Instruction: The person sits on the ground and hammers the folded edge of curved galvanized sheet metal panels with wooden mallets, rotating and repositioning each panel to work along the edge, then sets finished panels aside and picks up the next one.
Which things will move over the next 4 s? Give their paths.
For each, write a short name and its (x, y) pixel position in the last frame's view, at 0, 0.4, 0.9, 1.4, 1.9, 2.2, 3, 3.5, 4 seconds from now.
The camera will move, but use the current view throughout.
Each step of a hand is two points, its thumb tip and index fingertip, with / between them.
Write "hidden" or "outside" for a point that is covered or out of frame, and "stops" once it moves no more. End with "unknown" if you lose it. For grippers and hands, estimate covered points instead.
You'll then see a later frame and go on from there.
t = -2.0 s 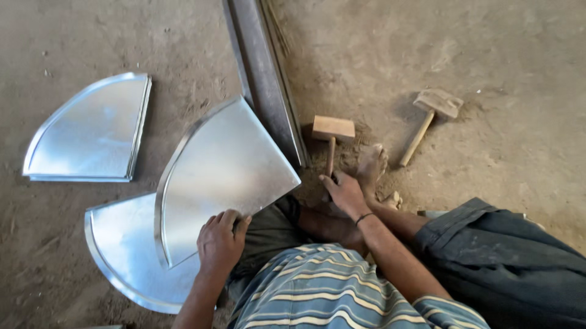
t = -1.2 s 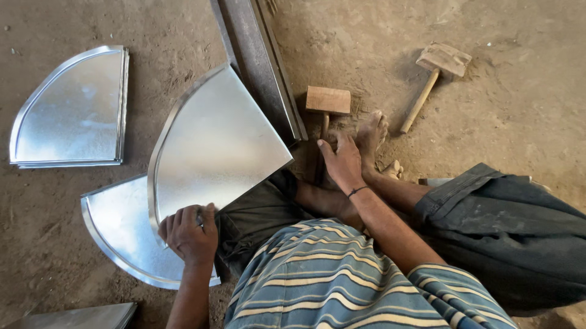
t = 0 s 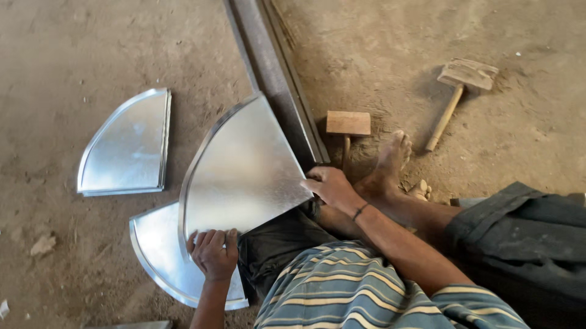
quarter-circle galvanized sheet metal panel: (240, 175) (237, 175) (208, 161) (220, 99) (229, 94) (230, 104) (227, 97) (233, 106) (191, 85)
wooden mallet with reddish block head and dark handle: (348, 133) (348, 133) (348, 133) (348, 133) (348, 133) (348, 133) (348, 133) (348, 133) (348, 117)
left hand: (232, 228)/(227, 238) (173, 228)/(132, 261) (190, 200)/(156, 187) (202, 129)/(119, 116) (213, 100)/(156, 86) (219, 102)/(163, 92) (215, 101)/(158, 91) (218, 106)/(162, 96) (219, 110)/(164, 99)
right hand: (302, 183)/(306, 187) (311, 192)/(315, 196) (296, 199)/(301, 205) (304, 144)/(306, 147) (304, 130)/(309, 131) (303, 130)/(306, 132) (300, 130)/(306, 132) (314, 129)/(315, 134) (337, 150)/(351, 126)

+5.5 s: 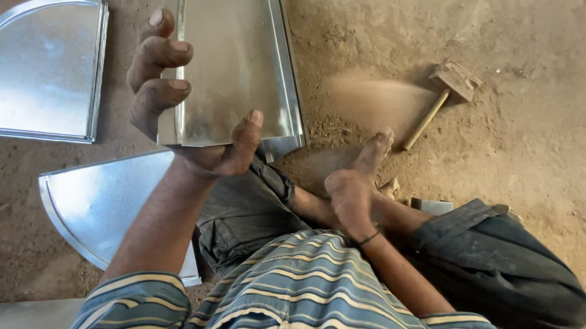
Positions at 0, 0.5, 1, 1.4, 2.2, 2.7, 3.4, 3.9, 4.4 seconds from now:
quarter-circle galvanized sheet metal panel: (231, 66) (227, 62) (223, 76) (234, 83) (216, 85) (219, 91) (219, 85) (221, 95) (227, 87)
wooden mallet with reddish block head and dark handle: (375, 114) (365, 122) (346, 134) (333, 65) (282, 27) (287, 46) outside outside outside
left hand: (251, 111)/(177, 88) (240, 120)/(223, 77) (239, 118)/(234, 107) (247, 155)/(176, 130) outside outside/(215, 2) outside/(210, 7) outside/(216, 10) outside/(219, 10)
right hand: (359, 174)/(348, 177) (358, 170)/(352, 189) (340, 178)/(338, 195) (305, 135)/(313, 135) (297, 133)/(309, 131) (300, 148)/(310, 146) (360, 59)/(348, 66) (361, 65)/(347, 71) (368, 74)/(350, 82)

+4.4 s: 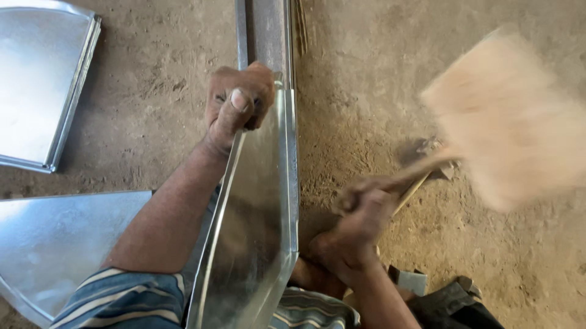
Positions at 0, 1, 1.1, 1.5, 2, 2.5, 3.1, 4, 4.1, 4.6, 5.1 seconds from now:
quarter-circle galvanized sheet metal panel: (252, 219) (255, 228) (258, 217) (250, 235) (313, 230) (208, 270) (209, 253) (255, 260) (259, 252) (266, 243) (292, 251)
wooden mallet with reddish block head and dark handle: (467, 146) (383, 113) (353, 105) (319, 120) (315, 86) (307, 120) (443, 137) (449, 181) (332, 150) (357, 162) (383, 198)
left hand: (239, 100)/(250, 121) (244, 101)/(254, 122) (238, 104)/(252, 123) (229, 110)/(248, 131) (445, 230)/(375, 193) outside/(170, 252) outside/(168, 242) outside/(182, 249) outside/(185, 250) outside/(196, 241) outside/(214, 242)
right hand: (386, 191)/(365, 190) (357, 157)/(345, 174) (344, 156)/(334, 176) (299, 182)/(307, 188) (288, 154)/(308, 153) (287, 184)/(299, 187) (364, 215)/(350, 204) (365, 223)/(347, 219) (334, 215)/(321, 215) (344, 224)/(334, 230) (320, 247)/(312, 261)

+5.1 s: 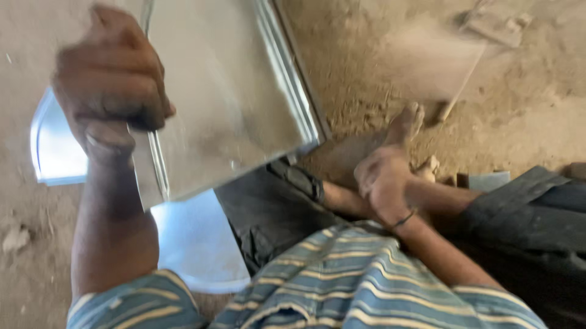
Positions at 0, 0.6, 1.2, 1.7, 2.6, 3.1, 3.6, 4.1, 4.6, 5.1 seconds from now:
quarter-circle galvanized sheet metal panel: (220, 91) (228, 76) (226, 77) (219, 69) (221, 83) (224, 85) (249, 111) (255, 103) (263, 99) (267, 101)
wooden mallet with reddish block head and dark handle: (426, 78) (386, 104) (407, 109) (358, 62) (416, 87) (392, 102) (359, 100) (542, 73) (363, 80) (374, 53)
left hand: (93, 148)/(156, 116) (117, 146)/(150, 119) (109, 146)/(154, 118) (114, 139)/(147, 122) (112, 141)/(154, 126) (86, 144)/(148, 114) (141, 197)/(168, 176) (193, 171)/(166, 167) (186, 165)/(171, 159) (208, 171)/(164, 180)
right hand: (366, 161)/(362, 179) (371, 155)/(368, 167) (379, 153)/(377, 160) (339, 107)/(338, 119) (384, 144)/(374, 160) (377, 158)/(372, 172) (363, 150)/(357, 164) (420, 124)/(391, 126) (358, 134)/(349, 147) (374, 121)/(365, 127)

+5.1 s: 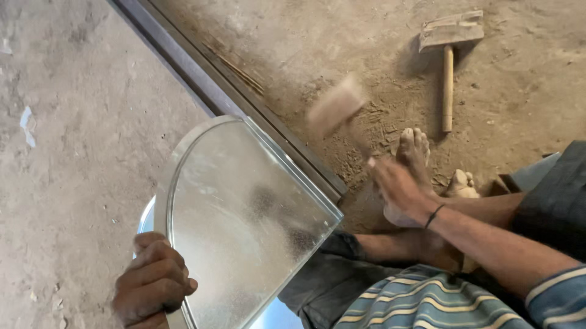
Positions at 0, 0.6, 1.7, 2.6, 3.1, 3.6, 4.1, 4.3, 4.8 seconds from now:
quarter-circle galvanized sheet metal panel: (240, 218) (239, 215) (242, 220) (244, 216) (247, 206) (241, 209) (232, 210) stops
wooden mallet with reddish block head and dark handle: (344, 117) (318, 146) (366, 91) (347, 70) (311, 70) (308, 117) (339, 106) (358, 98) (345, 152)
left hand: (199, 296)/(183, 307) (186, 292)/(183, 288) (194, 307)/(180, 315) (199, 302)/(182, 307) (205, 286)/(188, 294) (203, 280)/(181, 295) (176, 297)/(178, 278) (159, 297)/(181, 271) (158, 268)/(177, 255)
right hand: (373, 169)/(370, 176) (349, 168)/(353, 180) (362, 148)/(359, 163) (336, 132)/(337, 151) (320, 118)/(323, 128) (323, 156)/(331, 160) (345, 161)/(349, 164) (362, 162)/(364, 172) (370, 191)/(371, 191)

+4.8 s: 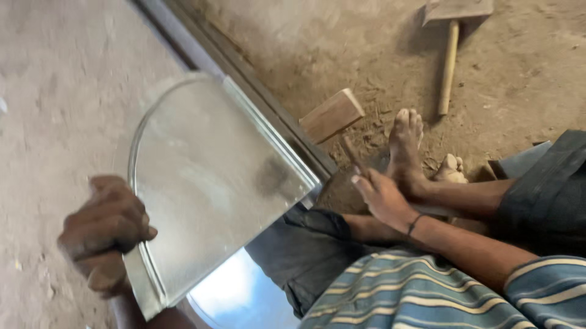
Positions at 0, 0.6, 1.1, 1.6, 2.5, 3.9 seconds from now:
quarter-circle galvanized sheet metal panel: (209, 183) (208, 182) (216, 187) (243, 212) (257, 221) (212, 161)
wooden mallet with reddish block head and dark handle: (338, 128) (348, 143) (344, 157) (345, 114) (307, 76) (329, 144)
left hand: (120, 247)/(144, 233) (105, 267)/(141, 229) (142, 259)/(149, 234) (199, 312)/(182, 292) (232, 308)/(203, 327) (192, 198)/(176, 208)
right hand: (362, 171)/(362, 170) (368, 197)/(371, 196) (370, 201)/(375, 203) (353, 173)/(357, 177) (318, 130)/(326, 135) (347, 174)/(356, 179)

